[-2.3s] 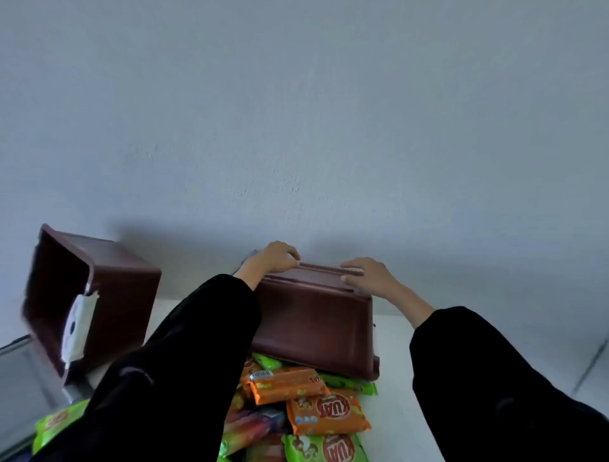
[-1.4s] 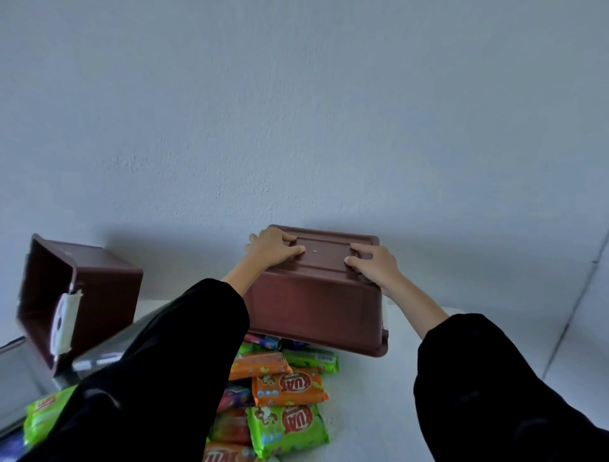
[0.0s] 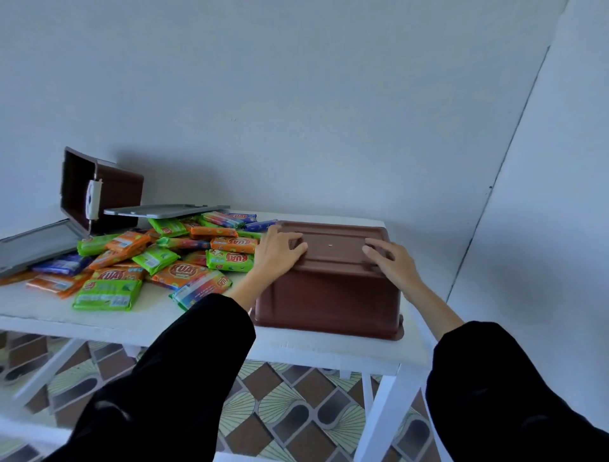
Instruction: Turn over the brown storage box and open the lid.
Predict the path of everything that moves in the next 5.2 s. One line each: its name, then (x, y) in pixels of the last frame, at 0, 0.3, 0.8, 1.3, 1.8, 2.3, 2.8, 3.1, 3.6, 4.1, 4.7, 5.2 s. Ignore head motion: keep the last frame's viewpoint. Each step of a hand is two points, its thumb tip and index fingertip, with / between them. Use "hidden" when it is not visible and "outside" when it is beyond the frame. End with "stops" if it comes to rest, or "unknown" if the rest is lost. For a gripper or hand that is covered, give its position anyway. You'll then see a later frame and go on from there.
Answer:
brown storage box: (328, 279) (328, 276) (327, 265) (317, 266) (318, 267) (320, 267) (321, 271) (323, 273) (325, 273) (324, 274) (328, 259) (328, 259)
left hand: (305, 241)/(300, 230) (289, 284)/(280, 253) (298, 266)/(273, 224) (284, 205)/(277, 205) (260, 196)/(259, 191) (265, 263)/(257, 232) (275, 241)/(266, 224) (276, 245)/(273, 220) (273, 242)/(275, 226) (273, 238)/(273, 224) (213, 184)/(216, 179) (153, 180)/(155, 178)
right hand: (364, 246)/(364, 238) (365, 300)/(397, 257) (367, 275)/(391, 235) (364, 212)/(361, 212) (371, 219)/(391, 193) (357, 280)/(386, 249) (362, 251)/(375, 225) (369, 257)/(367, 235) (383, 243)/(383, 227) (387, 244)/(387, 237) (279, 179)/(279, 165) (192, 180)/(195, 171)

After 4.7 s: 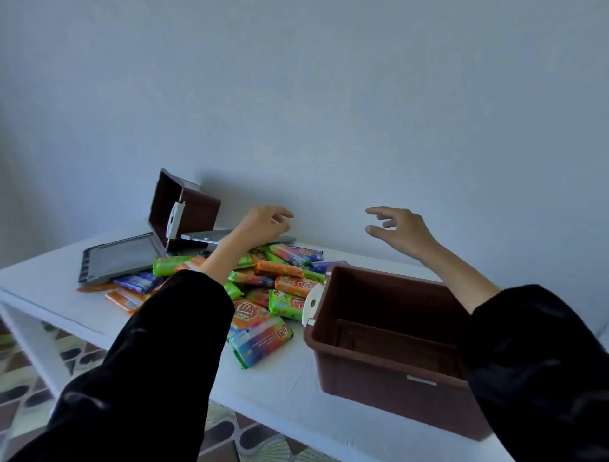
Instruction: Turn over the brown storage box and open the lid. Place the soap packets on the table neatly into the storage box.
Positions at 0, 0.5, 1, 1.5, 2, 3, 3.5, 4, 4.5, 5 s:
gray plastic lid: (224, 236) (224, 236) (244, 238) (268, 215) (371, 181) (424, 226) stops
left hand: (290, 223)/(293, 217) (229, 208)/(231, 206) (233, 232)/(229, 230) (259, 210)/(257, 212) (354, 186)/(348, 160) (400, 238)/(400, 196) (370, 213)/(369, 193) (262, 226)/(261, 218) (255, 257)/(232, 238) (251, 261)/(243, 239)
right hand: (366, 227)/(365, 210) (266, 212)/(269, 203) (251, 233)/(271, 236) (291, 200)/(299, 189) (389, 191)/(405, 160) (444, 243)/(460, 205) (440, 221)/(452, 194) (307, 227)/(309, 207) (269, 271)/(258, 256) (278, 273)/(270, 248)

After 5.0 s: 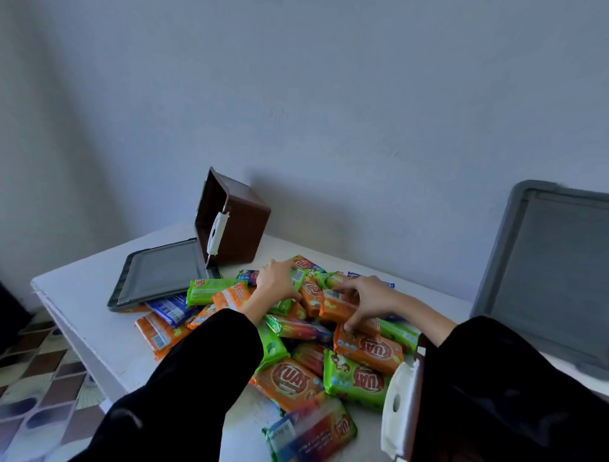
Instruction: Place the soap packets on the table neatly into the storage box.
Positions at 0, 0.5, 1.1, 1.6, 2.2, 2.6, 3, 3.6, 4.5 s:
green soap packet: (285, 291) (427, 282) (498, 448) (487, 451) (479, 448) stops
orange soap packet: (347, 311) (526, 308) outside outside outside outside outside outside hidden
green soap packet: hidden hidden (201, 384) (201, 384) (201, 384) (201, 384) (200, 392) (189, 419) (198, 357)
rainbow soap packet: (310, 431) (310, 431) (310, 431) (310, 431) (310, 431) (310, 431) (303, 435) (298, 441) (315, 355)
left hand: (303, 299)/(295, 265) (423, 313)/(451, 261) outside/(547, 435) outside/(526, 433) (524, 442)/(536, 410) (344, 341)/(354, 321) (213, 412)/(230, 351) (207, 452)/(223, 377) (217, 392)/(249, 323)
right hand: (340, 327)/(329, 286) (505, 327)/(496, 259) outside/(588, 434) outside/(559, 448) outside/(585, 452) (423, 387)/(421, 327) (278, 445)/(280, 377) outside/(274, 405) (293, 379)/(300, 306)

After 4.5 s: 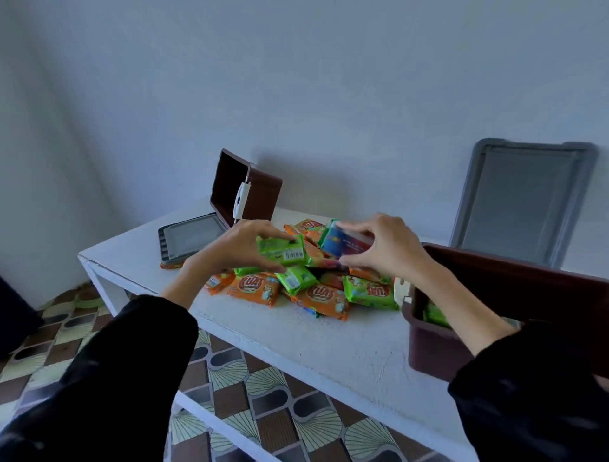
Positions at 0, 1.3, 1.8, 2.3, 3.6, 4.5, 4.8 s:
green soap packet: (274, 252) (470, 315) stops
rainbow soap packet: (350, 244) (547, 332) (556, 335) stops
orange soap packet: hidden hidden hidden hidden (268, 250) (471, 268) (469, 301)
rainbow soap packet: (322, 262) (322, 262) (322, 262) (322, 262) (319, 261) (554, 286) (545, 323)
left hand: (291, 270)/(299, 238) (477, 335)/(493, 303) (449, 257)/(453, 245) (287, 243)/(286, 231) (275, 250)/(269, 237) (471, 284)/(503, 267) (466, 317)/(502, 294)
right hand: (338, 259)/(336, 218) (535, 350)/(510, 308) (471, 273)/(464, 240) (322, 254)/(315, 228) (315, 276)/(300, 244) (546, 300)/(526, 251) (547, 341)/(525, 292)

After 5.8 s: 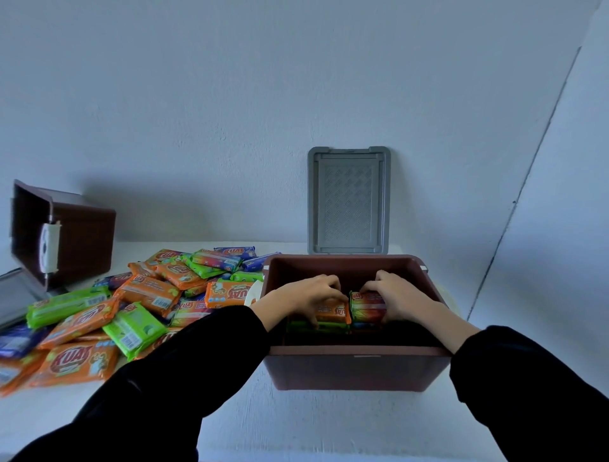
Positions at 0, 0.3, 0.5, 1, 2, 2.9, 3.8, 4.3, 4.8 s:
orange soap packet: (81, 322) (81, 322) (81, 322) (81, 322) (77, 329) (266, 263) (322, 303) (323, 301) (313, 301)
green soap packet: (134, 330) (134, 330) (134, 330) (134, 330) (152, 328) (339, 263) (375, 301) stops
left hand: (318, 324)/(347, 293) (322, 321)/(347, 290) (328, 282)/(331, 260) (135, 277)/(141, 262) (99, 339)/(109, 304) (277, 281)/(290, 249) (333, 320)/(347, 282) (335, 314)/(345, 278) (277, 259)/(277, 249)
right hand: (377, 321)/(360, 286) (372, 321)/(358, 284) (347, 287)/(344, 251) (177, 288)/(172, 256) (145, 342)/(134, 307) (333, 283)/(311, 243) (377, 321)/(357, 286) (374, 312)/(357, 285) (300, 268)/(295, 237)

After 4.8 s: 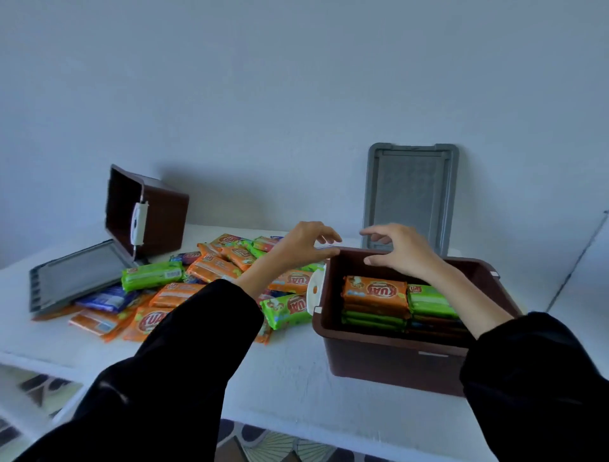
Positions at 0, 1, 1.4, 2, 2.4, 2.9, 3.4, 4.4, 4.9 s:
orange soap packet: (150, 322) (157, 326) (155, 335) (157, 313) (209, 257) (361, 264) (379, 286) stops
orange soap packet: (229, 319) (225, 320) (221, 322) (219, 309) (291, 250) (429, 267) (442, 291) (440, 290) (449, 295)
left hand: (339, 250)/(339, 240) (169, 344)/(185, 299) (171, 350)/(178, 316) (169, 329)/(176, 292) (220, 274)/(230, 238) (368, 283)/(381, 251) (387, 298)/(396, 274) (384, 302)/(397, 275) (326, 255)/(333, 248)
right hand: (362, 261)/(358, 230) (223, 341)/(213, 297) (219, 344)/(208, 304) (215, 328)/(210, 283) (288, 268)/(275, 224) (426, 294)/(394, 250) (441, 314)/(417, 275) (439, 311)/(423, 275) (368, 267)/(364, 243)

